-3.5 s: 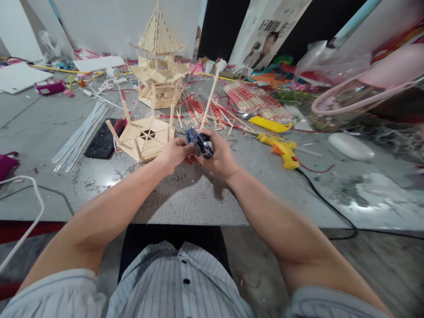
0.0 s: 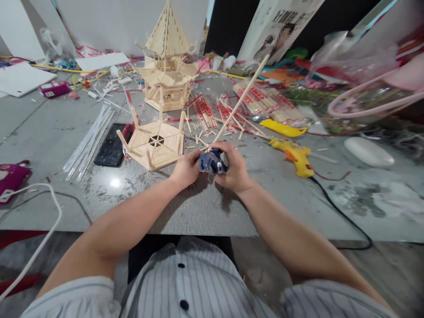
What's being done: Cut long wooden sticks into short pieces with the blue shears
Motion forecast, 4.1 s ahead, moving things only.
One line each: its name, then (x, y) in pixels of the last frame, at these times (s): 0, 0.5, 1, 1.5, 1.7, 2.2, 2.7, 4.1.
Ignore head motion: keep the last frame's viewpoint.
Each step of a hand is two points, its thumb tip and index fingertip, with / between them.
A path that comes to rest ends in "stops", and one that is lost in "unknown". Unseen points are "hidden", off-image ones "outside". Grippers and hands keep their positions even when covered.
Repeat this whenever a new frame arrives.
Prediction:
blue shears: (213, 163) (235, 142) (248, 129) (252, 128) (255, 120) (262, 160) (246, 171) (243, 176)
long wooden stick: (239, 102) (231, 106) (226, 116) (230, 114) (228, 112) (224, 122) (229, 128) (227, 143)
right hand: (212, 168)/(209, 149) (221, 155)/(229, 137) (225, 146)/(229, 137) (228, 142)/(232, 136) (231, 131)/(232, 129) (242, 163)/(244, 167) (229, 177)/(243, 184) (223, 179)/(238, 185)

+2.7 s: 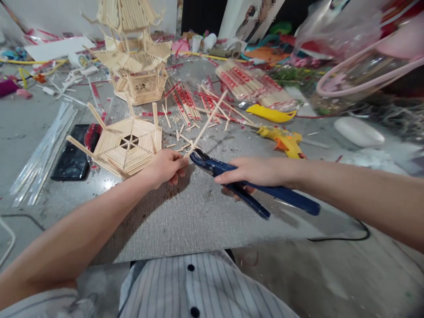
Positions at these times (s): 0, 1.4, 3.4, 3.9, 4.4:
blue shears: (232, 175) (228, 180) (210, 107) (204, 112) (204, 108)
long wooden stick: (208, 123) (208, 141) (248, 88) (273, 90) (277, 82)
left hand: (187, 161)/(184, 170) (189, 169)/(185, 175) (206, 148)/(198, 136) unknown
right hand: (212, 184)/(229, 190) (207, 184)/(224, 191) (193, 114)/(196, 134) (191, 134)/(189, 132) (201, 122)/(200, 122)

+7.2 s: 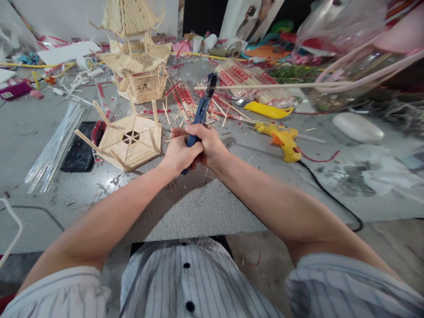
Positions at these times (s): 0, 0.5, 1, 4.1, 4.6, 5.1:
blue shears: (201, 117) (200, 116) (199, 118) (196, 121) (194, 121) (188, 103)
long wooden stick: (273, 86) (304, 68) (299, 70) (261, 91) (257, 89) (235, 77)
right hand: (186, 128)/(185, 132) (184, 124)/(188, 131) (184, 124)/(188, 129) (183, 123)/(183, 136) (182, 124)/(183, 135) (178, 122)/(178, 132)

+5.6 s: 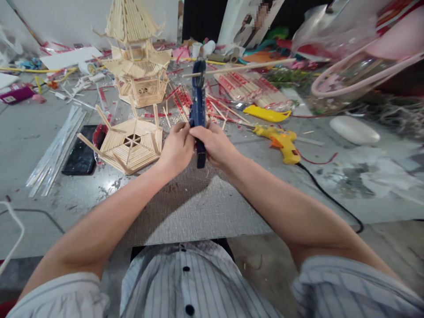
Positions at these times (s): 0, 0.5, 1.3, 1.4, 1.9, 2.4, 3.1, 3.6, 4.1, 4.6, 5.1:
blue shears: (198, 108) (221, 97) (195, 119) (195, 119) (189, 124) (184, 131) (186, 126) (187, 123) (187, 124) (186, 132) (186, 136)
long wooden stick: (240, 68) (250, 67) (200, 84) (200, 82) (204, 74) (198, 88) (219, 63) (215, 75) (208, 83) (201, 95) (199, 101)
left hand: (192, 134)/(201, 135) (184, 129)/(192, 121) (180, 109)/(173, 105) (179, 108)/(173, 107) (172, 103)/(170, 112) (169, 103)/(162, 114) (165, 99)/(163, 116) (169, 101)/(168, 116) (169, 104)/(164, 122) (171, 112)/(166, 125) (170, 116)/(167, 127)
right hand: (189, 130)/(194, 136) (204, 113)/(207, 123) (187, 136)/(194, 142) (187, 136)/(195, 143) (185, 145)/(190, 150) (187, 159)/(181, 152) unknown

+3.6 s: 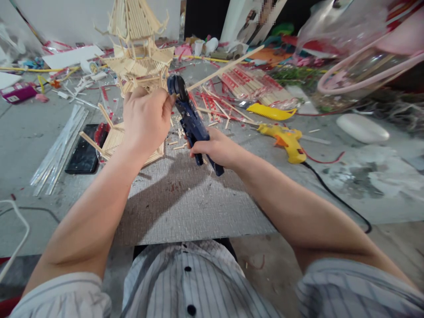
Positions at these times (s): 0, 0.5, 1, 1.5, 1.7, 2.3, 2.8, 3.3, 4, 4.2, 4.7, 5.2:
blue shears: (191, 121) (190, 122) (190, 130) (189, 134) (188, 135) (190, 139) (196, 122) (222, 99) (218, 111) (215, 115) (212, 113) (235, 87)
long wooden stick: (220, 71) (212, 80) (205, 93) (202, 99) (201, 102) (201, 114) hidden hidden hidden hidden hidden (211, 101)
short wooden stick piece: (205, 159) (205, 159) (205, 159) (205, 159) (205, 159) (205, 159) (205, 159) (205, 159) (205, 159) (205, 159) (196, 166) (196, 167)
left hand: (172, 98)/(171, 114) (172, 101)/(167, 120) (174, 109)/(169, 123) (172, 114)/(170, 125) (173, 116)/(171, 125) (174, 121)/(171, 128) (170, 119)/(170, 121) (191, 137)/(189, 141) (182, 140)/(179, 141) (183, 138)/(180, 141) (182, 139)/(181, 140) (192, 129)/(191, 135)
right hand: (191, 152)/(190, 143) (191, 150)/(190, 145) (189, 151)/(192, 152) (186, 152)/(192, 155) (185, 151)/(192, 156) (186, 152)/(189, 152) (192, 143)/(187, 142) (209, 123)/(212, 123) (213, 126)/(210, 125) (209, 128)/(206, 128) (205, 131)/(201, 129) (201, 118)/(208, 119)

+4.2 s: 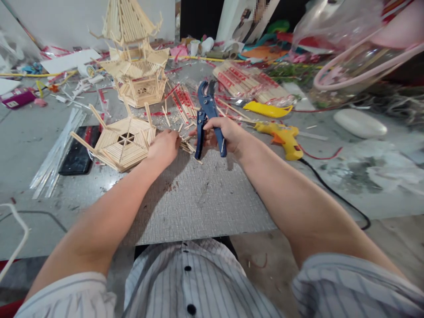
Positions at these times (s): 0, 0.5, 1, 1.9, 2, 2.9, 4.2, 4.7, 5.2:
blue shears: (209, 115) (206, 113) (227, 86) (231, 91) (231, 91) (190, 118) (192, 118) (190, 118) (189, 120)
long wooden stick: hidden hidden (204, 101) (198, 110) (198, 110) hidden hidden hidden hidden
left hand: (179, 139)/(177, 142) (179, 140)/(178, 140) (187, 129)/(186, 135) (203, 144)/(200, 151) (204, 144)/(200, 151) (174, 109)/(172, 119) (175, 117)/(172, 124) (176, 113)/(172, 122) (176, 120)/(173, 125)
right hand: (205, 128)/(202, 128) (201, 130)/(196, 129) (195, 118)/(203, 119) (196, 121)/(202, 116) (196, 120)/(202, 117) (196, 131)/(204, 108) (204, 127)/(205, 110) (202, 129)/(205, 114) (198, 133)/(201, 120)

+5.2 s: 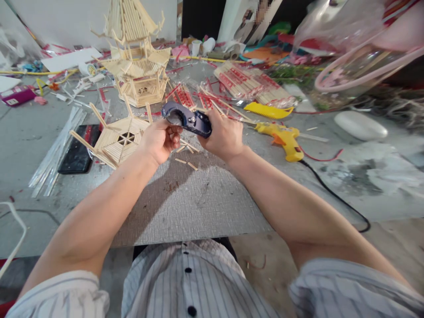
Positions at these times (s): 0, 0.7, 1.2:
blue shears: (190, 120) (224, 91) (238, 84)
long wooden stick: hidden (196, 98) (208, 104)
left hand: (177, 120)/(173, 124) (190, 125)/(185, 134) (197, 141)/(195, 146)
right hand: (198, 133)/(202, 121) (196, 119)/(200, 119) (197, 117)/(204, 114)

